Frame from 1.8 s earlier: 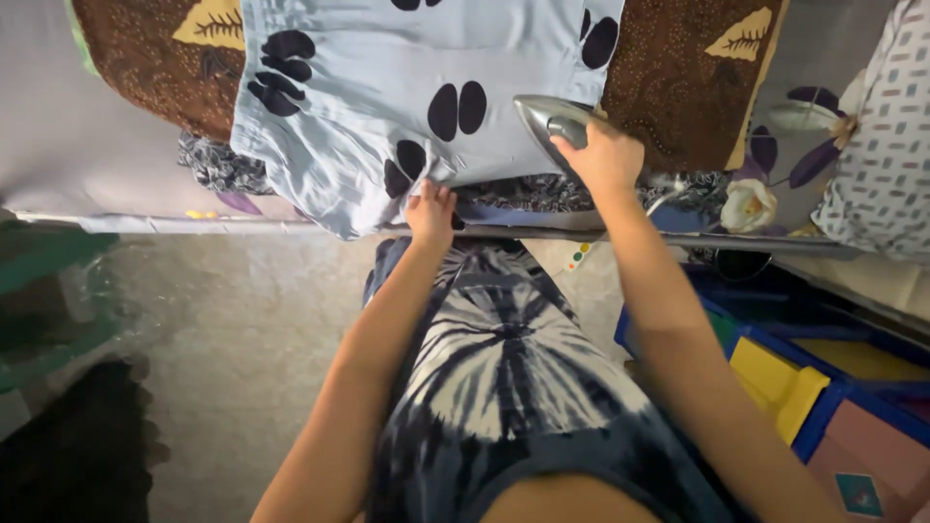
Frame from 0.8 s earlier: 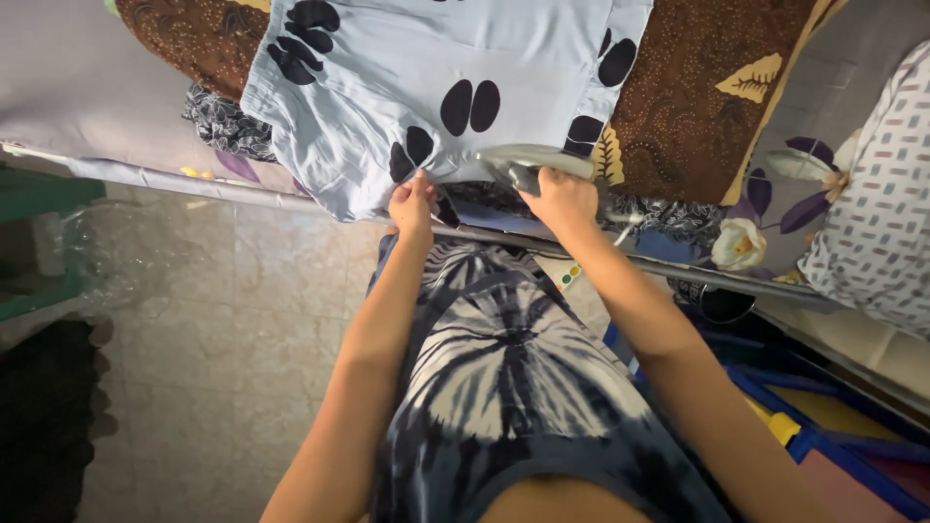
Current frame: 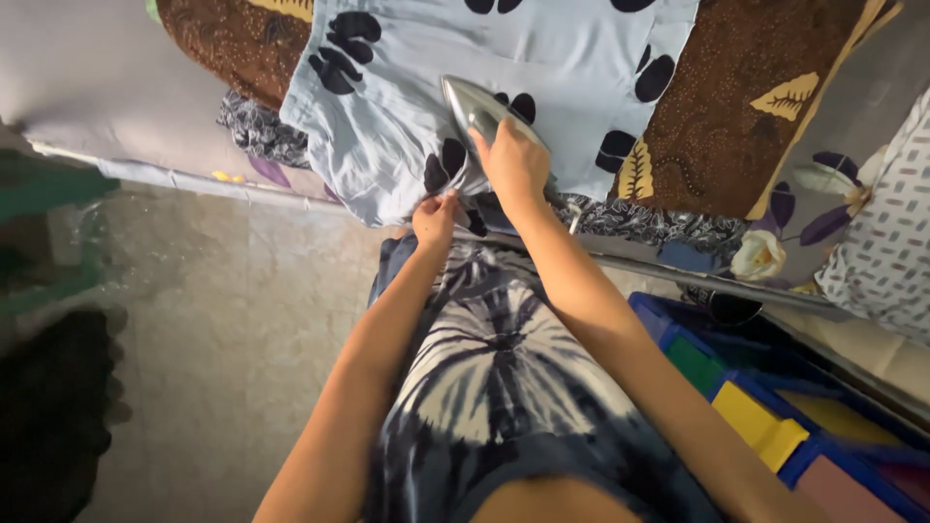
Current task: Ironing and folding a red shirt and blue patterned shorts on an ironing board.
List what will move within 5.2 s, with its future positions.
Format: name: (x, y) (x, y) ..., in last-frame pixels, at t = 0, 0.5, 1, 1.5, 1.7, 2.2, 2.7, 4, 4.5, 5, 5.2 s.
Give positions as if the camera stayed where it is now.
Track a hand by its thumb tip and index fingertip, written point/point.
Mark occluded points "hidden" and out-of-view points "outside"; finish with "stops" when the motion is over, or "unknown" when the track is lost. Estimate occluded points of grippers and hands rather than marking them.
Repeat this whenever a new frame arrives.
gray clothes iron: (491, 128) (600, 178) (544, 177) (619, 166) (638, 159) (640, 135) (652, 162) (693, 43) (718, 26) (710, 19) outside
light blue shorts with black pattern: (472, 87) (477, 99) (460, 95) (503, 72) (503, 72) (503, 72) (503, 72) (503, 72) (503, 72) (503, 72) (513, 76)
left hand: (456, 193)/(452, 203) (448, 189)/(446, 195) (437, 186)/(438, 195) (464, 85)/(413, 36) (417, 43)/outside (418, 34)/outside (422, 43)/outside (423, 32)/outside (424, 34)/outside outside outside
right hand: (470, 136)/(505, 140) (577, 189)/(619, 194) (522, 205)/(556, 196) (618, 161)/(636, 186) (634, 153)/(646, 183) (645, 123)/(648, 162) (654, 152)/(666, 188) (701, 25)/(717, 62) (731, 11)/(748, 46) (694, 26)/(735, 53) outside/(706, 1)

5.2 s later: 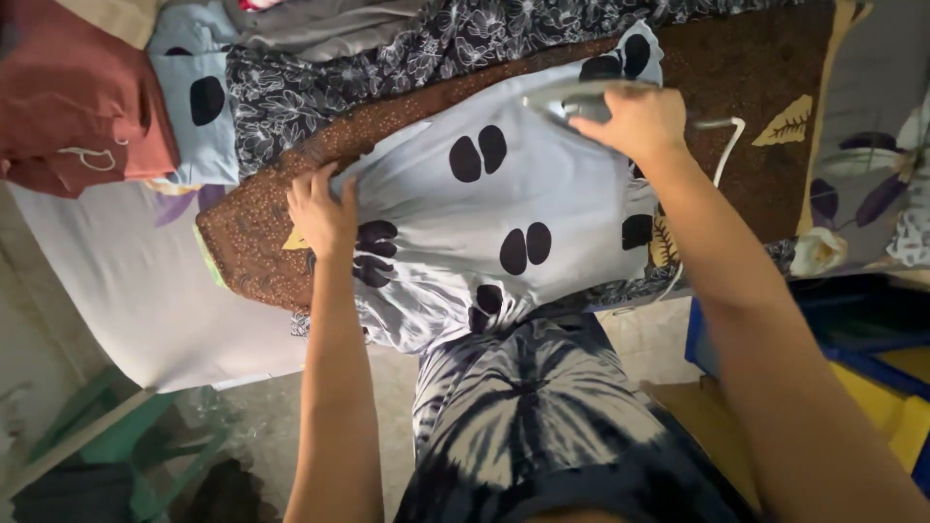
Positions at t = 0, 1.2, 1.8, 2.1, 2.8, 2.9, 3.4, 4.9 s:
gray clothes iron: (596, 106) (365, 137) (377, 136) (460, 102) (535, 99) (502, 119) (397, 164) (481, 201)
light blue shorts with black pattern: (494, 206) (468, 206) (481, 207) (483, 200) (496, 196) (495, 200) stops
left hand: (350, 179)/(333, 167) (294, 188)/(294, 202) (309, 199)/(310, 207) (311, 194)/(314, 205) (314, 169)/(304, 189) (316, 169)/(305, 189) (315, 172)/(310, 190) (337, 197)/(331, 218)
right hand: (574, 114)/(624, 101) (369, 152)/(398, 130) (377, 155)/(415, 127) (465, 125)/(498, 98) (538, 121)/(575, 94) (507, 139)/(540, 114) (398, 192)/(421, 171) (472, 214)/(510, 203)

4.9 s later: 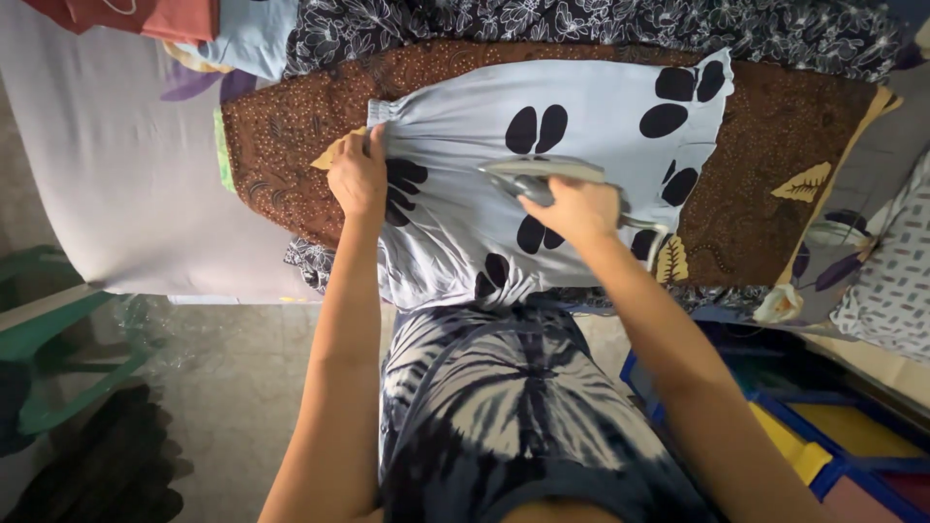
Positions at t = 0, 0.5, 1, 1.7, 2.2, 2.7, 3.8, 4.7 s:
gray clothes iron: (549, 185) (489, 179) (634, 213) (492, 225) (457, 217) (616, 281) (803, 230) (803, 230)
light blue shorts with black pattern: (516, 192) (537, 182) (524, 183) (518, 177) (521, 179) (508, 169) (510, 174) (513, 176)
left hand: (382, 128)/(364, 148) (377, 131)/(365, 149) (373, 131)/(362, 152) (370, 152)/(353, 169) (359, 151)/(355, 170) (360, 138)/(341, 144) (634, 283)/(631, 278) (654, 263)/(635, 237)
right hand: (522, 194)/(563, 196) (463, 201)/(493, 193) (607, 219)/(651, 230) (465, 240)/(500, 237) (435, 234)/(464, 230) (605, 279)/(637, 301) (719, 53)/(718, 64) (695, 141)/(704, 124)

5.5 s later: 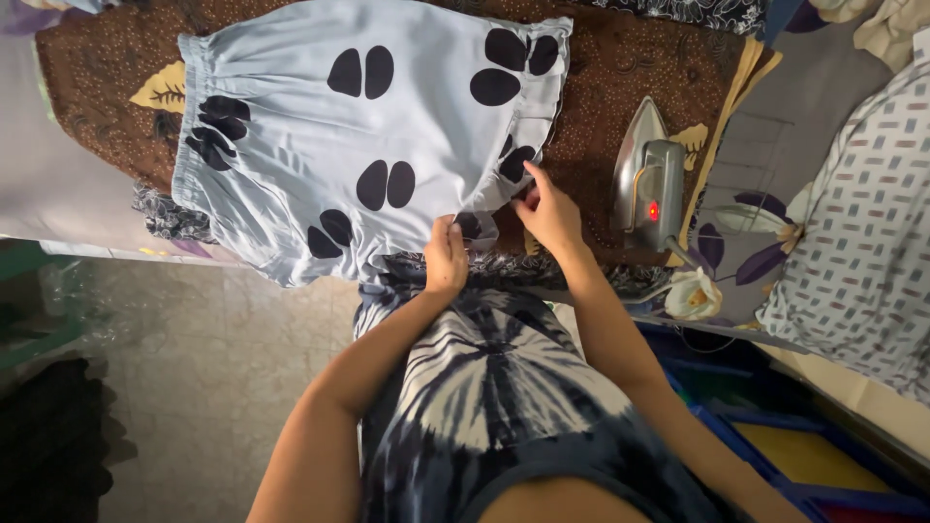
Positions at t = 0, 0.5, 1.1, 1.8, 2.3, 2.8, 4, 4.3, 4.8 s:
gray clothes iron: (650, 177) (650, 177) (650, 177) (650, 177) (650, 177) (624, 161) (464, 239) (425, 225) (428, 215)
light blue shorts with black pattern: (366, 134) (363, 138) (364, 137) (367, 147) (365, 141) (375, 146) (390, 143) (387, 139) (373, 142)
left hand: (454, 225)/(463, 220) (452, 228)/(461, 226) (503, 257)/(498, 251) (498, 259)/(493, 258) (500, 295)/(507, 243) (404, 241)/(404, 242) (369, 234)/(368, 242) (366, 236)/(365, 244) (287, 167)/(261, 168)
right hand: (522, 205)/(527, 172) (490, 226)/(490, 218) (513, 263)/(524, 257) (564, 91)/(570, 103) (610, 148)/(623, 136) (613, 148)/(648, 164) (441, 251)/(466, 260) (402, 225)/(432, 239) (411, 217)/(441, 229)

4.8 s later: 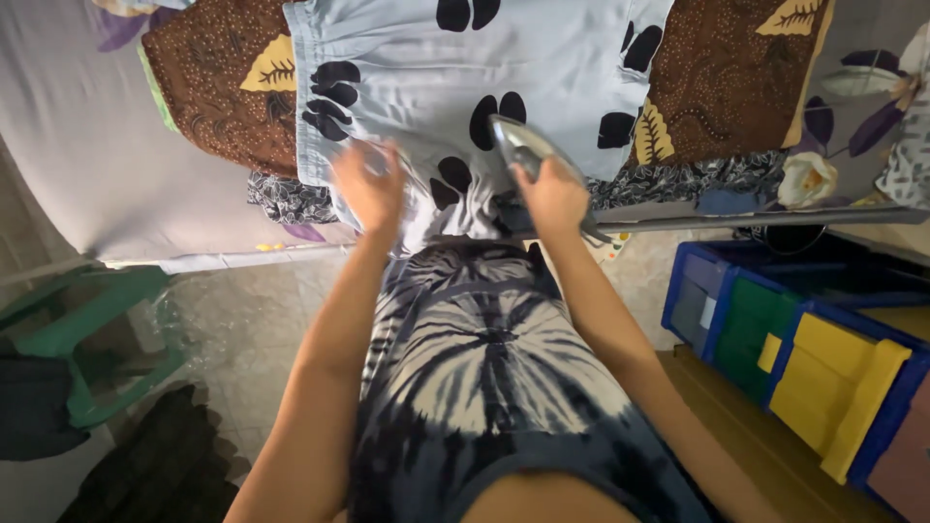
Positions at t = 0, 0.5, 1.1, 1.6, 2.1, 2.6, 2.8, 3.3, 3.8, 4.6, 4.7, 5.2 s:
gray clothes iron: (535, 160) (587, 149) (559, 130) (560, 116) (480, 88) (616, 88) (642, 85) (505, 80) (585, 36) outside outside outside
light blue shorts with black pattern: (468, 94) (469, 86) (479, 86) (479, 74) (500, 66) (492, 71) (495, 72) (499, 68) (491, 74) (498, 62) stops
left hand: (391, 143)/(370, 149) (329, 104)/(303, 129) (327, 109)/(303, 130) (331, 47)/(316, 76) (340, 37)/(317, 50) (334, 34)/(309, 49) (335, 33)/(312, 48) outside/(310, 5) outside/(297, 5) outside/(312, 4) outside/(312, 4) outside
right hand: (516, 166)/(550, 172) (568, 151)/(601, 163) (547, 120)/(576, 137) (546, 118)/(581, 126) (444, 90)/(478, 93) (598, 82)/(636, 102) (628, 78)/(669, 95) (475, 93)/(507, 92) (569, 24)/(607, 47) outside outside outside

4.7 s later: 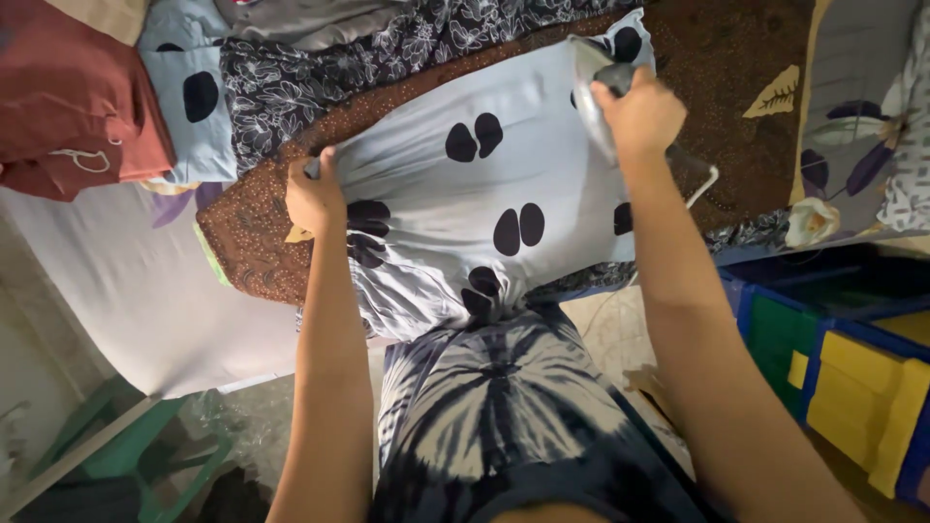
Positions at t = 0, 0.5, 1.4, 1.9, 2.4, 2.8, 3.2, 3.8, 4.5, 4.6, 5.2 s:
gray clothes iron: (607, 96) (564, 101) (546, 78) (427, 112) (373, 117) (453, 86) (574, 57) (428, 136) (380, 131) (393, 122) (582, 69)
light blue shorts with black pattern: (482, 186) (486, 182) (481, 181) (468, 187) (466, 190) (475, 185) (469, 182) (475, 187) (463, 192) (461, 186) (462, 177)
left hand: (335, 146)/(317, 170) (322, 160)/(314, 157) (309, 160)/(304, 165) (315, 159)/(303, 162) (317, 172)/(314, 177) (327, 183)/(321, 187) (322, 184)/(318, 187) (326, 182)/(328, 190) (327, 192)/(334, 212) stops
right hand: (600, 77)/(636, 86) (543, 115)/(580, 99) (520, 99)/(559, 79) (399, 134)/(427, 110) (350, 141)/(368, 116) (426, 113)/(455, 86) (560, 63)/(604, 39) (405, 163)/(433, 139) (354, 146)/(381, 124) (369, 140)/(399, 120) (567, 82)/(608, 61)

